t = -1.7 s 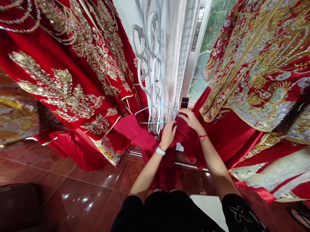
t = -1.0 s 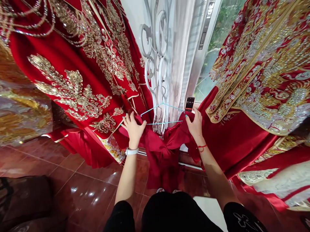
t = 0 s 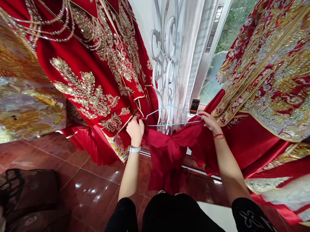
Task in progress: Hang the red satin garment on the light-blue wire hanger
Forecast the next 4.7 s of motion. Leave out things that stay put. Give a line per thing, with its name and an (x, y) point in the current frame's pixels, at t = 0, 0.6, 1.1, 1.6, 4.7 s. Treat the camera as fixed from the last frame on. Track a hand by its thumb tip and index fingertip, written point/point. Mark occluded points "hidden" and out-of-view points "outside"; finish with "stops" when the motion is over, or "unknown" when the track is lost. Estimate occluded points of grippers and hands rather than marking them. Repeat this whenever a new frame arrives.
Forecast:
red satin garment: (169, 152) (169, 153) (168, 158) (168, 157) (172, 177)
light-blue wire hanger: (170, 116) (176, 111) (176, 111) (174, 112) (163, 116)
left hand: (138, 120)/(138, 118) (156, 128)/(156, 124) (160, 128)/(163, 125) (161, 130)/(161, 129) unknown
right hand: (200, 116)/(196, 114) (187, 128)/(183, 121) (166, 126)/(165, 127) (167, 128)/(169, 130) (193, 164)/(197, 170)

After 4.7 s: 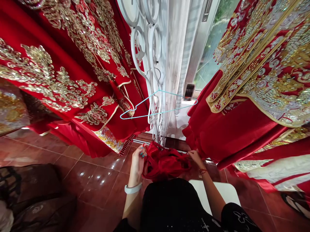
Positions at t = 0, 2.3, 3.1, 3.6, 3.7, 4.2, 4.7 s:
red satin garment: (166, 164) (160, 151) (164, 148) (165, 148) (165, 147) (161, 147) (160, 148)
light-blue wire hanger: (155, 104) (166, 105) (163, 106) (161, 107) (160, 106) (158, 106) (158, 107)

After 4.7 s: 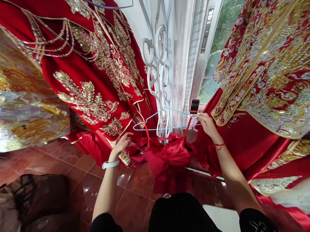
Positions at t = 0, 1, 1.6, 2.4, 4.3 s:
left hand: (132, 140)/(134, 136) (142, 132)/(140, 119) (143, 126)/(147, 124) (144, 127)/(148, 125) (134, 129)/(132, 130)
right hand: (198, 118)/(190, 117) (202, 126)/(200, 121) (204, 133)/(203, 134) (191, 113)/(188, 112) (186, 118)/(181, 113)

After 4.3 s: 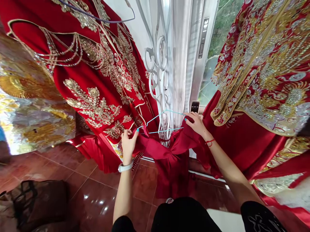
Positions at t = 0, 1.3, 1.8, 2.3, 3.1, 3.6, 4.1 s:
red satin garment: (172, 160) (173, 151) (171, 153) (171, 153) (170, 155) (172, 158) (173, 157)
left hand: (136, 131)/(134, 133) (166, 149)/(163, 140) unknown
right hand: (187, 119)/(182, 115) (181, 136)/(183, 126) unknown

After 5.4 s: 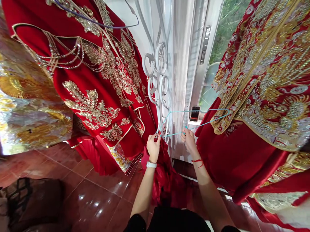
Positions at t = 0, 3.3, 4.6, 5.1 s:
red satin garment: (165, 171) (165, 178) (168, 180) (169, 178)
light-blue wire hanger: (182, 121) (157, 128) stops
left hand: (160, 136)/(160, 136) (141, 144)/(143, 141) (144, 150)/(147, 144) (144, 150)/(147, 145)

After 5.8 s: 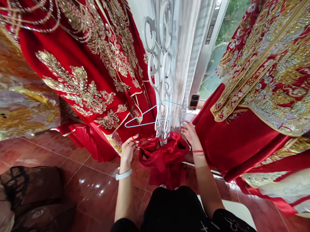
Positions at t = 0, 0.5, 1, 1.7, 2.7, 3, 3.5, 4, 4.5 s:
red satin garment: (165, 159) (159, 156) (162, 151) (162, 156) (164, 155) (165, 153) (172, 154) stops
light-blue wire hanger: (159, 114) (161, 111) (171, 106) (171, 113) (171, 111) (169, 110) stops
left hand: (137, 141)/(137, 137) (134, 133)/(132, 131) (143, 121)/(142, 118) (138, 125)/(138, 123) (149, 121)/(150, 120) (147, 120)/(148, 122) (145, 121)/(146, 122) stops
right hand: (183, 124)/(183, 122) (172, 114)/(174, 116) unknown

